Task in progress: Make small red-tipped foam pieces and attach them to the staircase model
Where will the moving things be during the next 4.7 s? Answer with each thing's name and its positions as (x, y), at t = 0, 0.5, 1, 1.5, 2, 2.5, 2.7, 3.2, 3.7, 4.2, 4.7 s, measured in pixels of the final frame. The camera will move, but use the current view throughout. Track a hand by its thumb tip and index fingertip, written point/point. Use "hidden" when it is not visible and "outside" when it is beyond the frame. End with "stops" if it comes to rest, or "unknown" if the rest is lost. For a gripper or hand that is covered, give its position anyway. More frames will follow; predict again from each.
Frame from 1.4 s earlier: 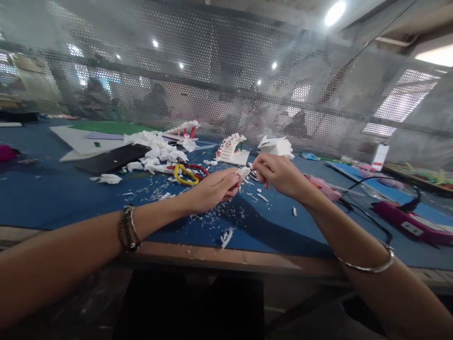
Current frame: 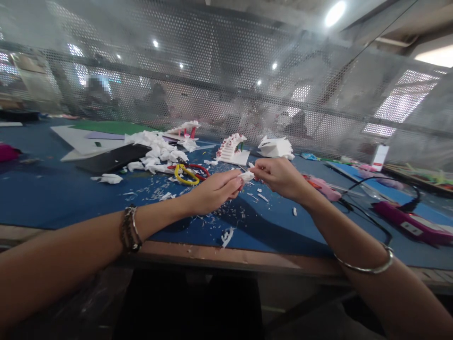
left hand: (243, 180)/(237, 194) (242, 179)/(238, 188) (244, 177)/(238, 192) (241, 172)/(235, 193) (245, 171)/(240, 185) (239, 180)/(240, 185) (242, 173)/(245, 181) (247, 180)/(244, 181) (241, 177)/(240, 178) (239, 172)/(238, 175) (244, 176)/(241, 173)
right hand: (247, 170)/(261, 182) (252, 166)/(246, 168) (241, 178)/(241, 179) (241, 179)/(233, 173) (242, 169)/(242, 165) (242, 172)/(241, 170) (245, 167)/(238, 170) (268, 148)/(260, 152) (249, 173)/(244, 179) (251, 170)/(250, 179) (241, 180)/(250, 181)

